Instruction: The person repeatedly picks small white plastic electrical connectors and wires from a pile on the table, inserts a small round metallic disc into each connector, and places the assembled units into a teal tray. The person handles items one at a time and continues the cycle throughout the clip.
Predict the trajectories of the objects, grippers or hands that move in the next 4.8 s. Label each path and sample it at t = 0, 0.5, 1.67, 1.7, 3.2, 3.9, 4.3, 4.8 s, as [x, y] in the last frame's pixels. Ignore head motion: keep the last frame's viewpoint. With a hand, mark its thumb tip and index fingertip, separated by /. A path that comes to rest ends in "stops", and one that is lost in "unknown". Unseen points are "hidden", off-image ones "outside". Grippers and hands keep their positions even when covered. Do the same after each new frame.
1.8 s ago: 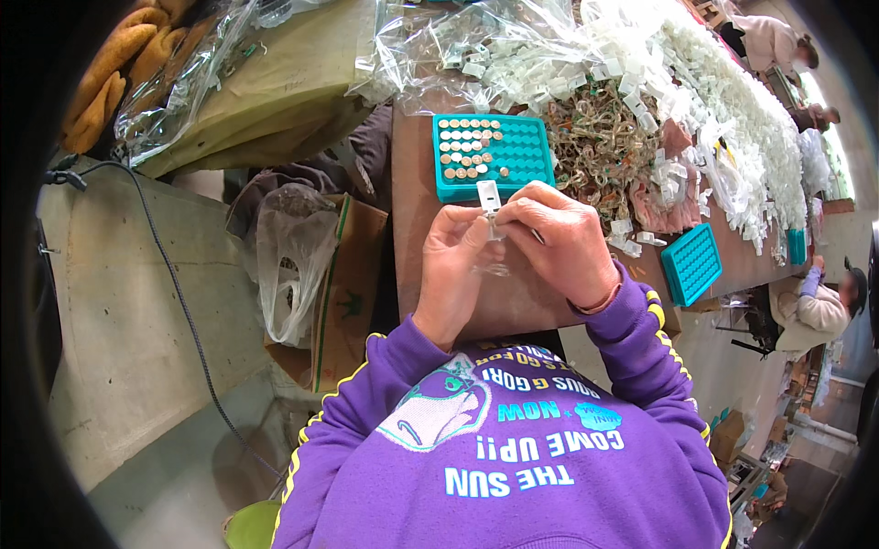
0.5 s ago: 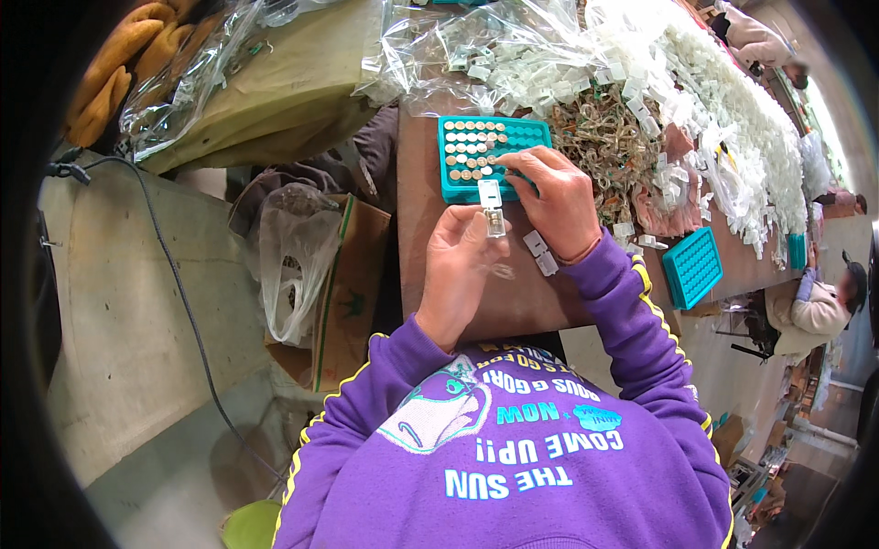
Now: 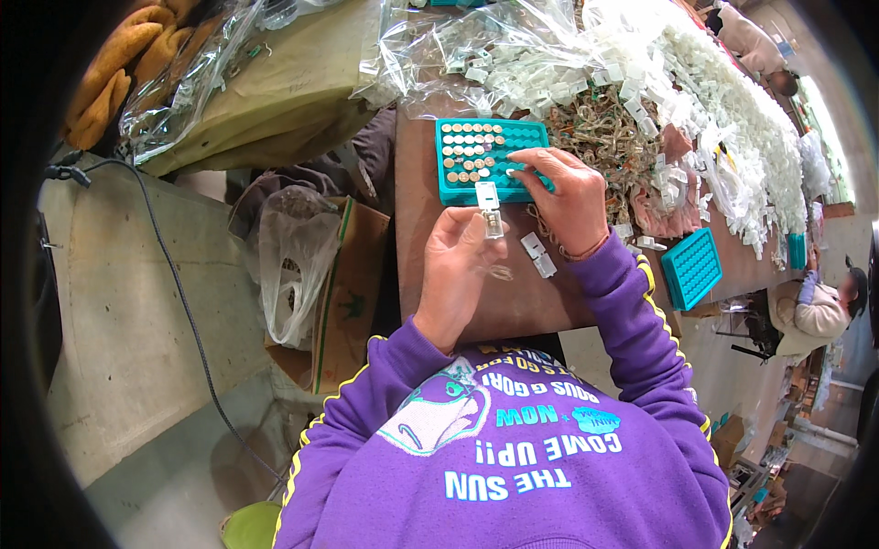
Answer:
white plastic connector housing: [489, 209] [489, 208] [499, 218] [503, 221] [546, 266] [538, 250] [512, 242] [510, 238]
left hand: [475, 217]/[483, 214] [475, 217]/[482, 215] [484, 222]/[489, 218] [488, 226]/[495, 220] [535, 264]/[541, 261] [519, 247]/[533, 238] [495, 241]/[507, 223] [497, 237]/[501, 223]
right hand: [520, 175]/[516, 163] [513, 182]/[509, 168] [523, 225]/[534, 190] [527, 223]/[533, 192] [546, 278]/[548, 257] [551, 286]/[563, 258] [679, 232]/[680, 223] [665, 219]/[666, 221]

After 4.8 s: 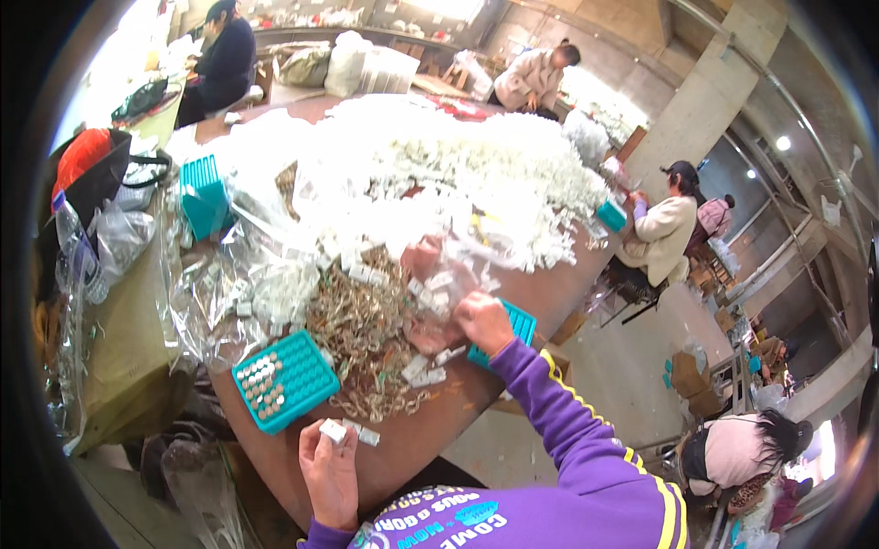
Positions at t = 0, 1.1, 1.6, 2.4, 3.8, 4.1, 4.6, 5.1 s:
white plastic connector housing: [332, 431] [335, 429] [349, 428] [352, 434] [353, 434] hidden hidden hidden
left hand: [322, 437]/[320, 424] [322, 434]/[324, 418] [333, 432]/[339, 410] [340, 430]/[349, 410] [341, 437]/[345, 421] [285, 353]/[273, 315] [350, 426]/[352, 411] [357, 449]/[353, 437]
right hand: [459, 316]/[461, 317] [459, 313]/[455, 307] [381, 407]/[363, 395] [366, 425]/[346, 420] [364, 426]/[362, 420] [401, 421]/[400, 416] [413, 428]/[412, 423] [399, 417]/[391, 411]

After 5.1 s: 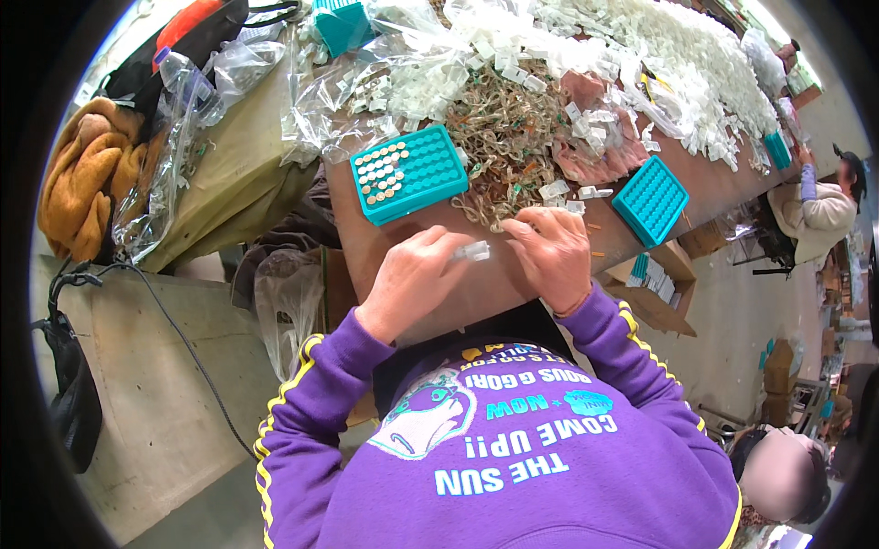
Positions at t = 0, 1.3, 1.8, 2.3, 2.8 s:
white plastic connector housing: [471, 253] [459, 228] [444, 231] [459, 250] [459, 254]
thin coiled wire with small circuit board: hidden [510, 213] [509, 223] [508, 233] hidden
left hand: [463, 261]/[463, 245] [496, 225]/[498, 213] [488, 224]/[487, 210] [493, 241]/[493, 224] [476, 242]/[480, 232]
right hand: [519, 239]/[514, 229] [550, 196]/[537, 194] [550, 231]/[544, 231] [524, 235]/[521, 218] [488, 234]/[482, 237]

